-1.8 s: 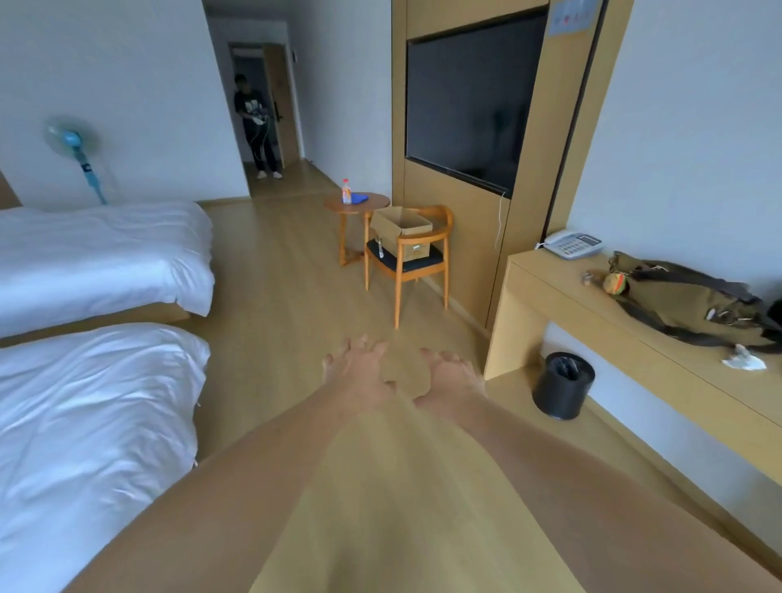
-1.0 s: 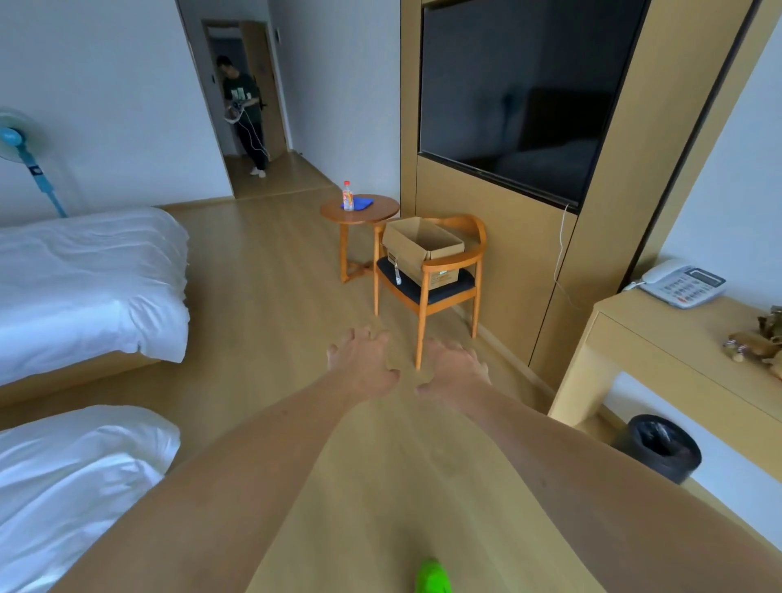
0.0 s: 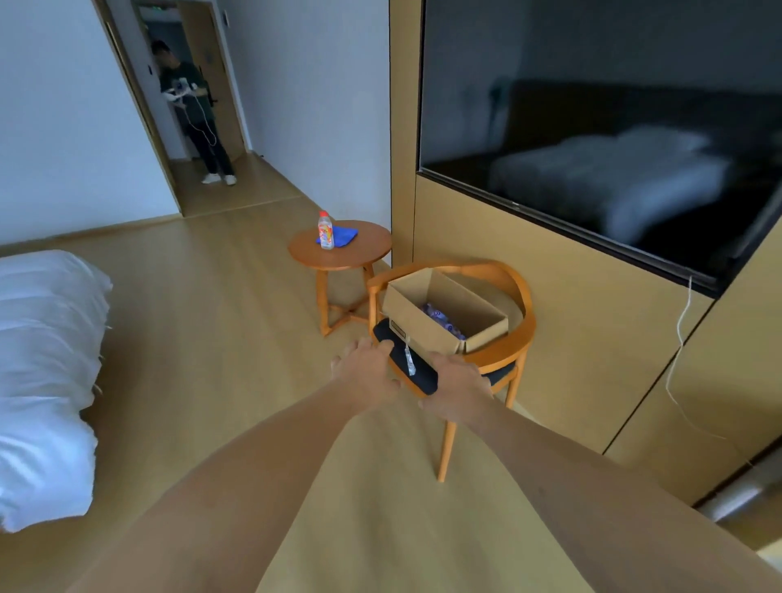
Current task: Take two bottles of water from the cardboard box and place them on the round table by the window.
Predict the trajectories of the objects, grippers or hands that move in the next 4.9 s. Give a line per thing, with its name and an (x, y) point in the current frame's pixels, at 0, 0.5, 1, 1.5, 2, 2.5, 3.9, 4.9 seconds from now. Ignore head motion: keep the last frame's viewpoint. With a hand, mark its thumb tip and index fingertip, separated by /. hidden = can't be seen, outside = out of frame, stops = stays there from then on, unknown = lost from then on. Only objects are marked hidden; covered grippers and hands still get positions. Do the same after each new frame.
clear water bottle with blue label: hidden hidden hidden hidden (439, 317) (442, 329) (491, 256) outside
clear water bottle with rainbow label: hidden (478, 340) (478, 340) (478, 340) (478, 340) (478, 338) (515, 275) outside
left hand: (399, 381)/(388, 349) (390, 311)/(390, 291) (413, 287)/(412, 277) (426, 295)/(431, 290) (431, 316)/(444, 315) (436, 331)/(451, 333) (511, 254)/(513, 256) outside
right hand: (423, 403)/(426, 357) (402, 320)/(413, 300) (421, 298)/(432, 286) (431, 307)/(445, 306) (448, 323)/(465, 329) (466, 342)/(489, 345) (519, 264)/(535, 277) outside

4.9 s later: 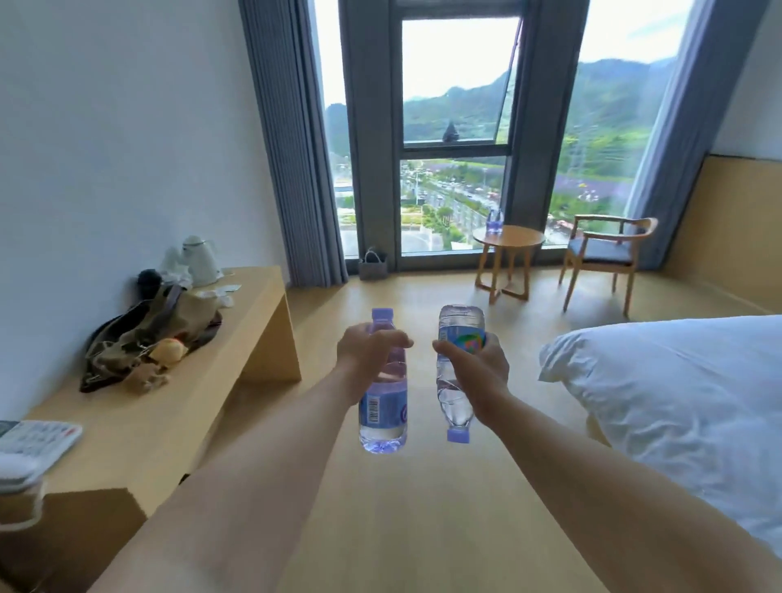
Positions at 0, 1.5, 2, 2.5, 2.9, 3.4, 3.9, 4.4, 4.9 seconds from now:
clear water bottle with blue label: (382, 384) (506, 228) (494, 209) (493, 203) (495, 195) (493, 195) (500, 201) (511, 209) (510, 217)
clear water bottle with rainbow label: (459, 372) (534, 232) (518, 210) (514, 204) (514, 199) (510, 199) (514, 206) (525, 214) (522, 219)
left hand: (411, 343)/(403, 342) (521, 209)/(514, 211) (507, 193)/(502, 195) (505, 190)/(501, 193) (506, 184)/(501, 186) (503, 187)/(501, 188) (509, 194)/(505, 195) (516, 205)/(516, 206) (509, 212)/(512, 213)
right hand: (435, 339)/(462, 336) (525, 216)/(537, 220) (510, 197)/(521, 201) (508, 193)/(517, 196) (507, 189)/(516, 193) (503, 191)/(514, 193) (507, 196)/(517, 204) (520, 207)/(523, 213) (518, 214)/(521, 215)

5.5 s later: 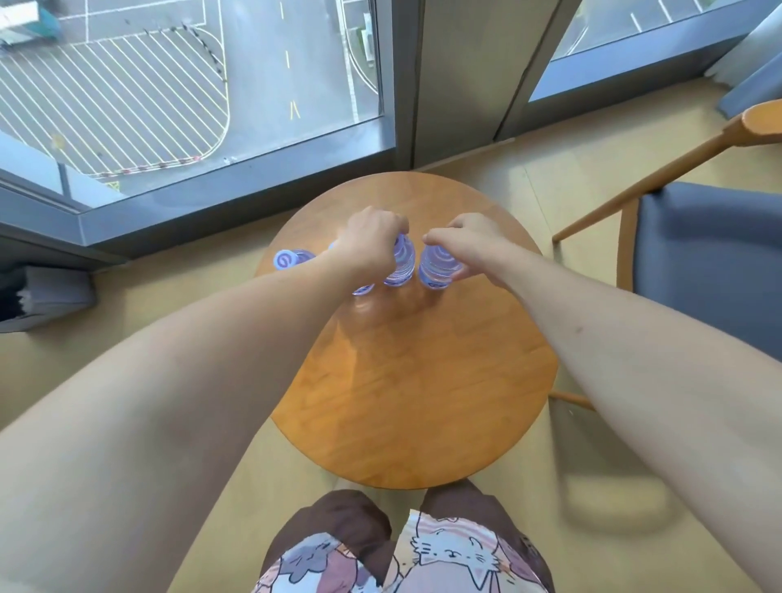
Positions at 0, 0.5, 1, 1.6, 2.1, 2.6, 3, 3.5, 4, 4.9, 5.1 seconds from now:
left hand: (376, 250)/(402, 226) (380, 256)/(406, 230) (347, 203)/(370, 155) outside unknown
right hand: (425, 235)/(441, 238) (422, 227)/(444, 233) (401, 175)/(440, 154) outside unknown

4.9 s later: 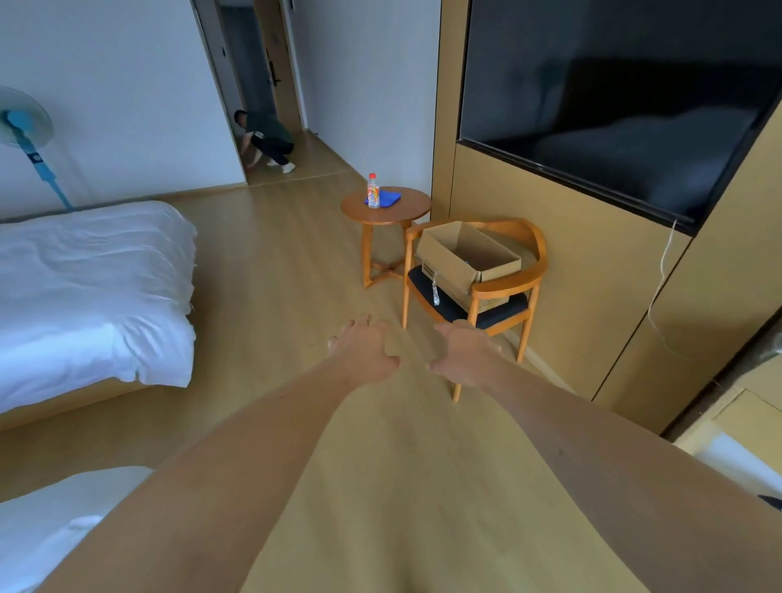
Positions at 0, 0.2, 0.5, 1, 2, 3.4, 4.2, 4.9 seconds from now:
clear water bottle with pink lettering: hidden hidden hidden hidden (453, 248) (464, 235) (509, 165) (494, 190)
clear water bottle with pink lettering: hidden hidden hidden hidden (467, 258) (479, 252) (510, 184) (462, 210)
left hand: (400, 359)/(387, 323) (406, 307)/(395, 280) (411, 267)/(407, 249) (418, 231)/(418, 223) (452, 249)/(455, 248) (465, 235)/(473, 240) (517, 158)/(524, 162) (499, 181)/(503, 184)
right hand: (428, 366)/(434, 326) (422, 313)/(429, 284) (422, 280)/(429, 259) (423, 244)/(433, 236) (463, 257)/(470, 261) (468, 249)/(483, 256) (529, 162)/(519, 179) (486, 180)/(491, 205)

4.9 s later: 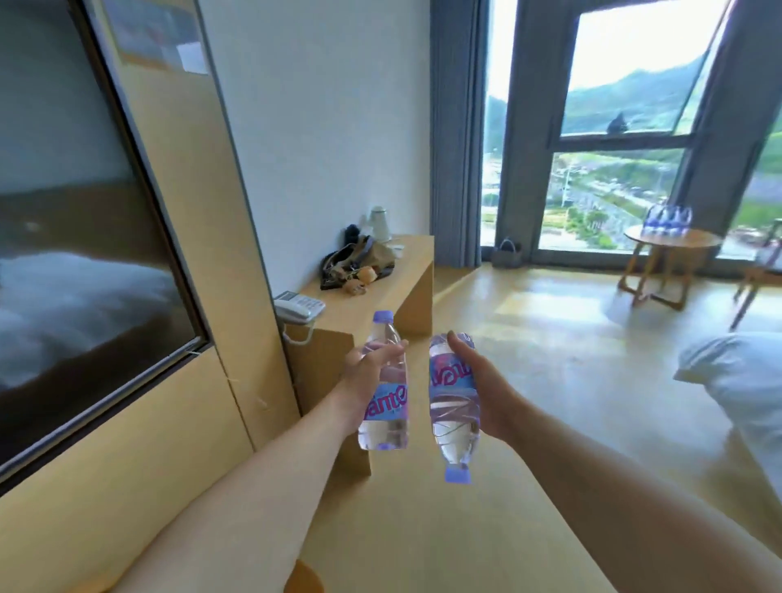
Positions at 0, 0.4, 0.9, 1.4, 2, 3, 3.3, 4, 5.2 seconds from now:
clear water bottle with pink lettering: (384, 383) (604, 347) (674, 289) (661, 250) (677, 222) (668, 203) (673, 203) (670, 198) (657, 207)
clear water bottle with pink lettering: (455, 405) (680, 381) (736, 322) (703, 270) (714, 234) (686, 211) (693, 208) (687, 202) (676, 213)
left hand: (407, 348)/(391, 357) (629, 321)/(608, 329) (706, 270)/(681, 277) (683, 235)/(666, 243) (695, 212)/(679, 218) (682, 195)/(671, 204) (685, 196)/(675, 204) (680, 192)/(672, 202) (661, 210)/(655, 210)
right hand: (441, 341)/(424, 371) (669, 321)/(631, 345) (734, 278)/(706, 299) (706, 241)/(693, 259) (714, 214)/(701, 230) (686, 198)/(678, 212) (691, 197)/(684, 209) (683, 196)/(677, 206) (669, 214)/(676, 219)

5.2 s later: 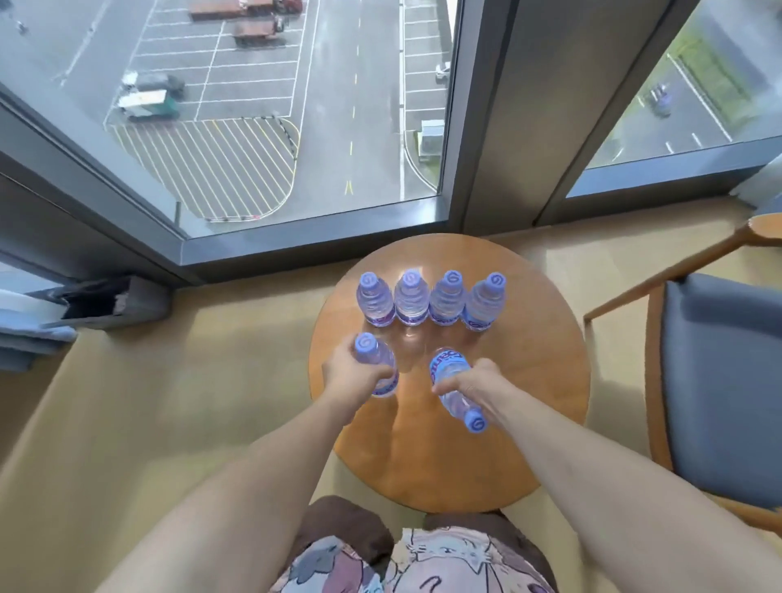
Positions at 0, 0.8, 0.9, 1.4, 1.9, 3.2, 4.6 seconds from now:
clear water bottle with pink lettering: (376, 364) (392, 324) (389, 323) (390, 322) (386, 336) hidden hidden
clear water bottle with pink lettering: (456, 388) (425, 323) (422, 322) (421, 320) (422, 340) hidden hidden
left hand: (394, 375)/(377, 347) (401, 340)/(391, 308) (400, 340)/(389, 307) (400, 339)/(388, 304) (352, 292)/(327, 257) unknown
right hand: (429, 392)/(462, 372) (423, 340)/(439, 314) (417, 341)/(433, 315) (425, 340)/(433, 304) (403, 303)/(402, 255) unknown

